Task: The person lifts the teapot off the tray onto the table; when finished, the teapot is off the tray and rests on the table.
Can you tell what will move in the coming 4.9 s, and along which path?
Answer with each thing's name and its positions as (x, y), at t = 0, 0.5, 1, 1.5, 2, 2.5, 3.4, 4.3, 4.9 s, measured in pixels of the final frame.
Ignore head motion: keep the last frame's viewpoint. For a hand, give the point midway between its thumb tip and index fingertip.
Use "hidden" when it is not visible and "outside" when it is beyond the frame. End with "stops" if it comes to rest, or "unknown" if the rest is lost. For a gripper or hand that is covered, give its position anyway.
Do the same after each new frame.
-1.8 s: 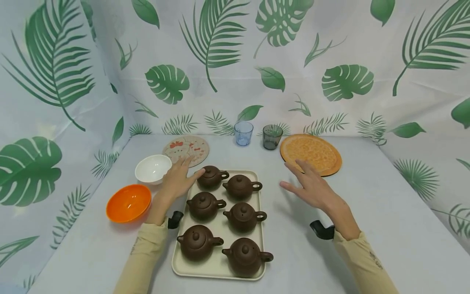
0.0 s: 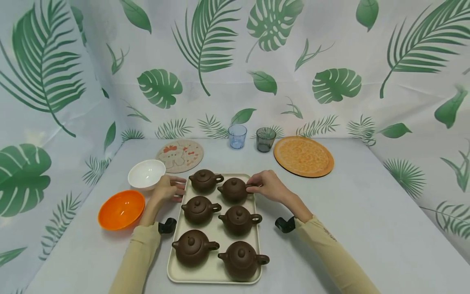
brown clay teapot: (234, 189) (234, 190) (242, 192) (284, 180) (319, 183) (324, 187) stops
right hand: (254, 188) (255, 188) (262, 187) (304, 178) (340, 181) (346, 184) (302, 165) (230, 173) (223, 179)

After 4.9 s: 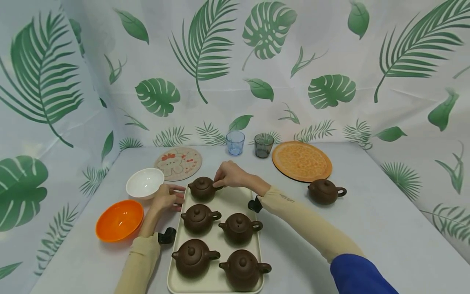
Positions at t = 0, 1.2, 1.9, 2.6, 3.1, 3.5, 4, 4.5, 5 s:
brown clay teapot: (203, 189) (236, 176) (268, 183) (269, 187) stops
brown clay teapot: (238, 228) (238, 228) (238, 228) (238, 228) (238, 228) (238, 228) (238, 228) (239, 227) (245, 221)
right hand: (222, 185) (257, 173) (287, 179) (288, 183) (288, 177) (275, 180) (260, 221) (260, 227) (267, 218)

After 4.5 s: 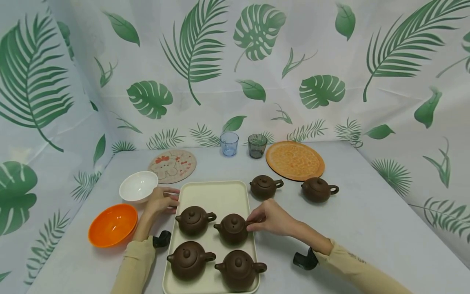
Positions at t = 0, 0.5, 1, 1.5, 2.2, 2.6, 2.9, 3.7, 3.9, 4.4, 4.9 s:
brown clay teapot: (234, 228) (240, 221) (286, 210) (323, 213) (326, 216) stops
brown clay teapot: (193, 220) (193, 220) (193, 220) (193, 220) (193, 220) (193, 220) (193, 220) (193, 220) (193, 221) (193, 221) (206, 216)
right hand: (254, 227) (261, 217) (308, 207) (345, 211) (347, 212) (335, 202) (288, 198) (221, 212) (218, 216) (215, 218) (227, 212)

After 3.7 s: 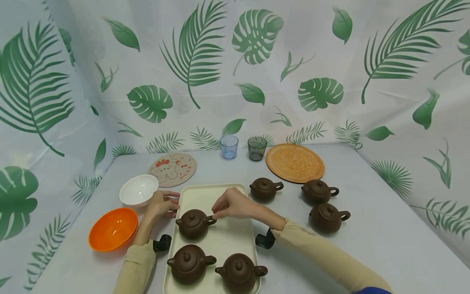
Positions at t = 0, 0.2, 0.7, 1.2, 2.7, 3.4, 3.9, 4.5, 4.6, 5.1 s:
brown clay teapot: (193, 224) (193, 223) (193, 224) (206, 219) (266, 215) stops
right hand: (221, 214) (217, 219) (215, 221) (227, 215) (287, 209) (271, 228) (267, 255) (265, 269) stops

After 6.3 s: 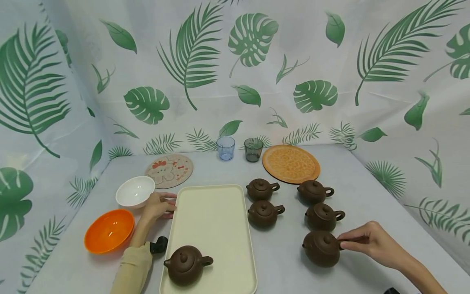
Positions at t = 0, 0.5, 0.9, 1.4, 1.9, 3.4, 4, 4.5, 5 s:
brown clay teapot: (185, 265) (185, 265) (185, 265) (185, 265) (185, 265) (186, 265) (228, 248) (266, 243) (268, 245)
right hand: (344, 242) (351, 244) (352, 244) (336, 229) (263, 240) (210, 261) (250, 240) (288, 236) (289, 237)

